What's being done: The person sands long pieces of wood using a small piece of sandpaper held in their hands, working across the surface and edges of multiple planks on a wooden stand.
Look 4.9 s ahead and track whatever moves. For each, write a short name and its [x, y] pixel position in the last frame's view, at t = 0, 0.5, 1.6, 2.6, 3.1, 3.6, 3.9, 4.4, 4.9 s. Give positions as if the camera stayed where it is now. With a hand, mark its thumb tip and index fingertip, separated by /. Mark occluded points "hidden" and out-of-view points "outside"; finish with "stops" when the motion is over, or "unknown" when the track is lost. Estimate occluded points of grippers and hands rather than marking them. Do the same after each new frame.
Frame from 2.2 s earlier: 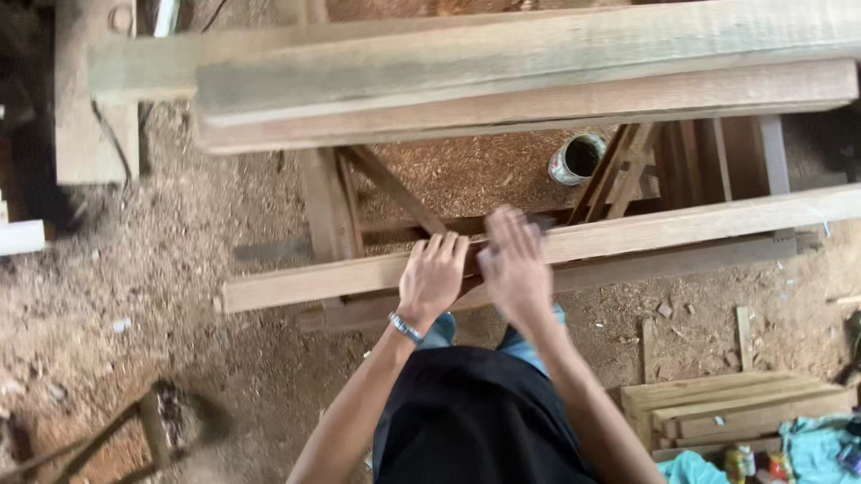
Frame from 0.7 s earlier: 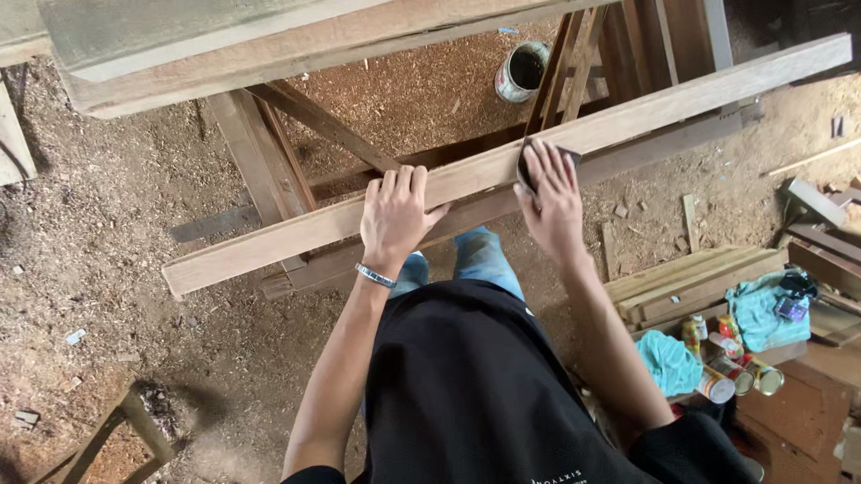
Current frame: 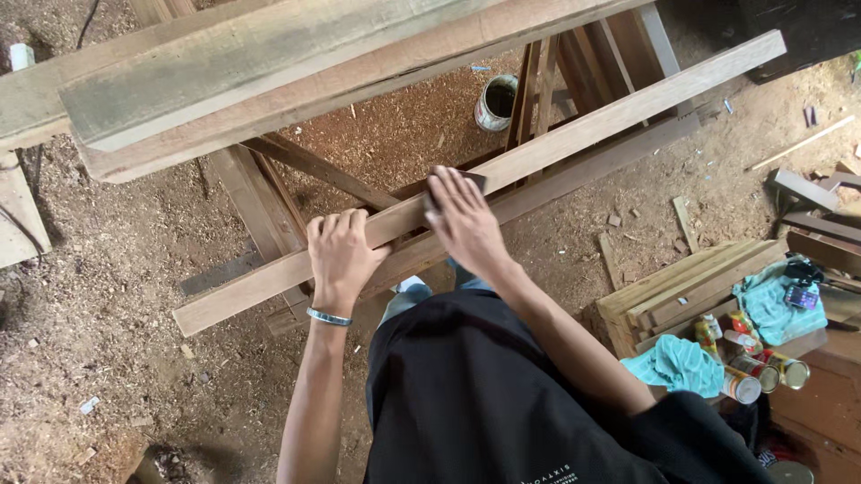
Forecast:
long pale wooden plank: [487, 176] [481, 183] [503, 177] [501, 173] [503, 179] [506, 172] [503, 172] [499, 174] [483, 177]
small dark piece of sandpaper: [455, 191] [470, 188] [527, 166] [563, 157] [572, 166] [587, 151] [548, 155] [530, 163] [538, 157]
left hand: [387, 250]/[362, 213] [389, 245]/[363, 216] [402, 243]/[370, 221] [406, 245]/[367, 224] [410, 246]/[373, 223] [418, 238]/[378, 217] [390, 199]/[378, 219] [372, 174]/[367, 213] [357, 169]/[352, 206]
right hand: [429, 215]/[433, 178] [448, 215]/[446, 184] [497, 184]/[498, 153] [539, 176]/[540, 147] [552, 179]/[557, 155] [568, 165]/[569, 137] [530, 167]/[537, 139] [515, 184]/[517, 156] [522, 179]/[519, 146]

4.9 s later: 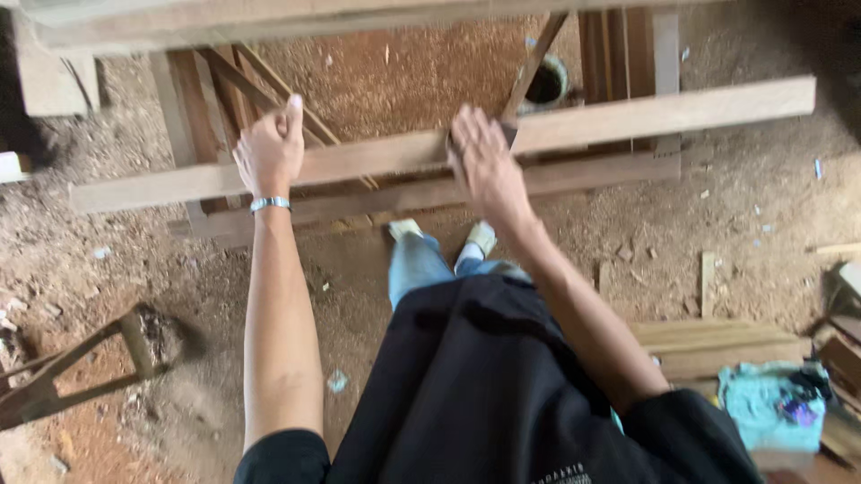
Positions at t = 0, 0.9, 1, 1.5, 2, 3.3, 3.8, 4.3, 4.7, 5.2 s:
long pale wooden plank: [439, 149] [430, 158] [430, 156] [427, 154] [421, 154] [415, 159] [405, 160] [408, 160] [394, 179] [394, 179]
small dark piece of sandpaper: [482, 138] [514, 137] [498, 152] [520, 158] [533, 163] [525, 158] [506, 144] [472, 150] [476, 148] [497, 168]
left hand: [296, 101]/[295, 139] [297, 116]/[297, 138] [295, 116]/[296, 134] [295, 114]/[295, 137] [295, 114]/[296, 136] [298, 118]/[300, 142] [301, 115]/[302, 140] [300, 118]/[301, 141] [297, 129]/[292, 126] [391, 363]/[402, 364]
right hand: [458, 157]/[466, 121] [483, 154]/[489, 120] [484, 173]/[481, 142] [502, 178]/[501, 147] [507, 181]/[503, 152] [497, 176]/[491, 155] [474, 170]/[471, 145] [448, 176]/[442, 146] [455, 172]/[450, 144] [476, 194]/[472, 166]

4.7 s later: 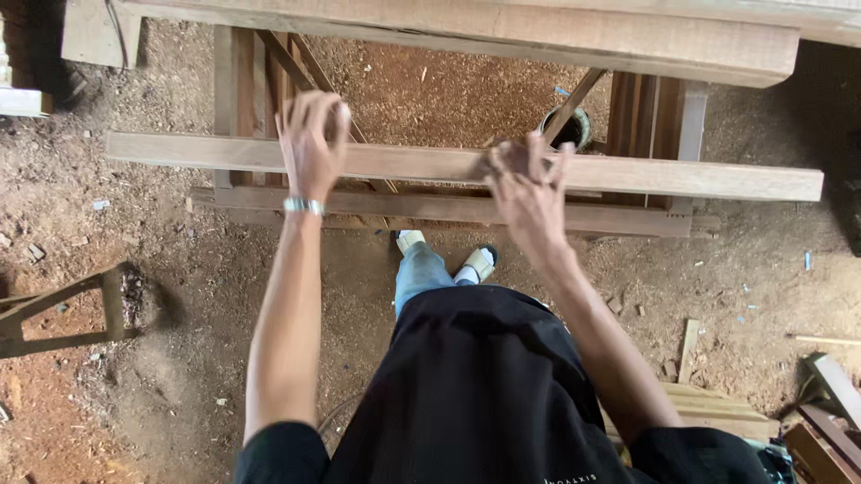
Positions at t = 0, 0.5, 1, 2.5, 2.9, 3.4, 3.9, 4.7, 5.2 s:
long pale wooden plank: [457, 165] [457, 165] [457, 165] [457, 165] [457, 165] [509, 183] [526, 180] [531, 169] [536, 168]
small dark piece of sandpaper: [518, 161] [535, 184] [529, 167] [552, 190] [586, 213] [603, 204] [623, 206] [608, 187] [621, 183]
left hand: [348, 112]/[342, 108] [386, 358]/[395, 361] [427, 323]/[426, 329] [381, 285]/[376, 280] [474, 222]/[464, 162] [504, 213]/[486, 175] [512, 211]/[495, 165] [554, 196]/[534, 158] [552, 196]/[534, 159]
right hand: [493, 181]/[493, 154] [510, 206]/[509, 179] [501, 189]/[503, 161] [516, 194]/[529, 170] [560, 218]/[571, 189] [581, 216]/[586, 185] [590, 217]/[592, 197] [594, 199]/[596, 167] [599, 190]/[609, 161]

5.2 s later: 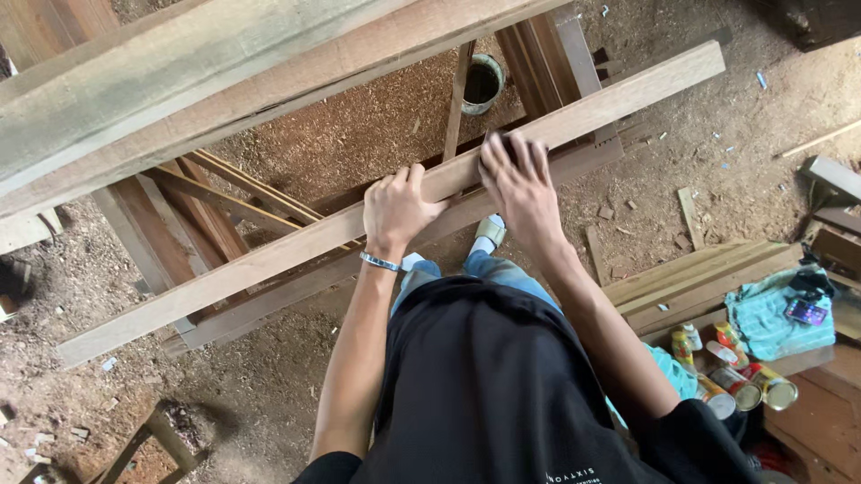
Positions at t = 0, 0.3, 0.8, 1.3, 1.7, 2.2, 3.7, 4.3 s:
long pale wooden plank: [406, 200] [403, 194] [392, 199] [387, 196] [379, 201] [379, 201] [371, 222] [360, 228]
small dark piece of sandpaper: [511, 156] [545, 146] [535, 141] [487, 152] [508, 140] [539, 133] [439, 193] [409, 199]
left hand: [451, 200]/[418, 174] [450, 194]/[413, 174] [445, 194]/[410, 172] [446, 193]/[407, 171] [441, 194]/[406, 169] [443, 202]/[408, 179] [335, 266]/[285, 242] [322, 264]/[276, 244]
right hand: [496, 171]/[490, 141] [518, 165]/[521, 133] [503, 156]/[505, 127] [487, 173]/[478, 140] [479, 160]/[477, 126] [504, 147]/[510, 115] [435, 205]/[424, 173] [401, 218]/[391, 188]

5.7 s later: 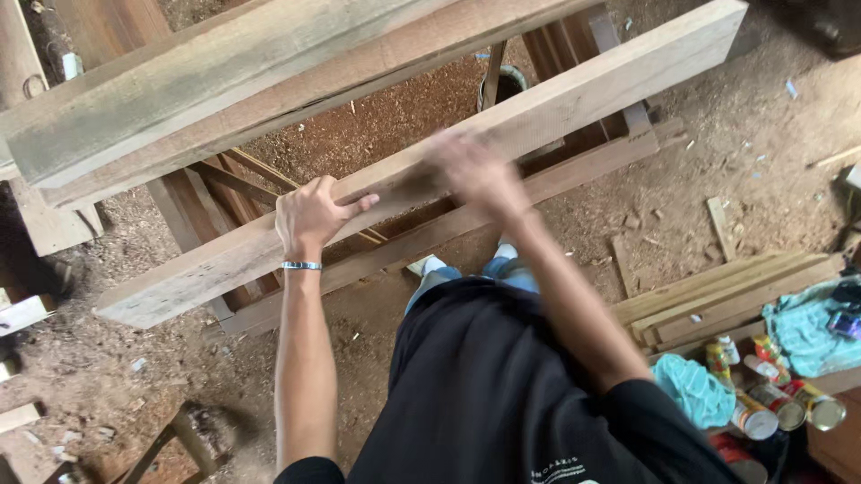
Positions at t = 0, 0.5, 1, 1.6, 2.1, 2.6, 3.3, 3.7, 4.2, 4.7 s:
long pale wooden plank: [428, 167] [428, 169] [438, 161] [466, 144] [466, 140] [447, 149] [430, 159] [413, 157] [392, 169] [395, 173]
small dark piece of sandpaper: [457, 153] [446, 160] [593, 83] [611, 78] [656, 56] [622, 79] [556, 109] [566, 94] [563, 113] [566, 113]
left hand: [377, 204]/[331, 202] [382, 205]/[336, 197] [393, 204]/[346, 191] [440, 178]/[387, 147] [529, 134]/[504, 99] [521, 136]/[498, 106] [495, 142]/[491, 107] [501, 140]/[487, 109] [503, 146]/[482, 115] [501, 153]/[483, 120]
right hand: [450, 165]/[436, 138] [425, 182]/[413, 148] [567, 88]/[567, 80] [589, 80]/[596, 53] [624, 61]/[617, 41] [598, 97]/[590, 74] [532, 132]/[531, 105] [545, 107]/[547, 86] [539, 135]/[543, 105] [544, 117]/[542, 104]

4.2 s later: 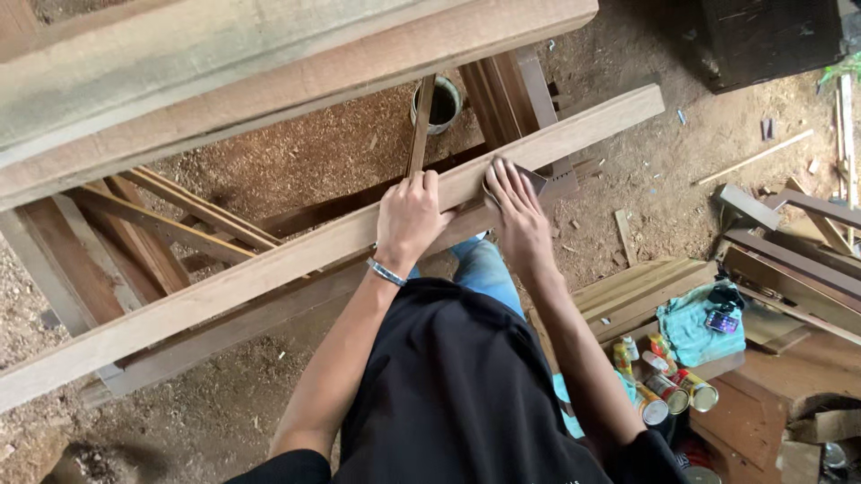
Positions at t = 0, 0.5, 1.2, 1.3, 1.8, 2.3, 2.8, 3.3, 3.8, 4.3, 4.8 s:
long pale wooden plank: [334, 242] [337, 243] [338, 246] [333, 247] [346, 239] [341, 238] [337, 242] [344, 231] [355, 230] [378, 227] [345, 255]
small dark piece of sandpaper: [515, 181] [519, 183] [481, 200] [496, 191] [550, 161] [539, 156] [555, 164] [595, 133] [582, 139] [599, 141] [610, 144]
left hand: [454, 211]/[431, 181] [451, 216]/[431, 184] [439, 203]/[435, 183] [448, 219]/[431, 189] [457, 213]/[436, 184] [459, 209]/[435, 181] [460, 208]/[432, 180] [459, 204]/[431, 174] [473, 196]/[432, 172] [444, 160]/[436, 167] [398, 157]/[386, 188]
right hand: [491, 201]/[494, 172] [496, 186]/[493, 170] [459, 229]/[457, 198] [498, 206]/[481, 182] [531, 168]/[535, 139] [517, 166]/[527, 134] [537, 170]/[529, 160] [576, 140]/[581, 113] [554, 143]/[556, 117] [577, 159]/[574, 139] [596, 163]/[578, 142]

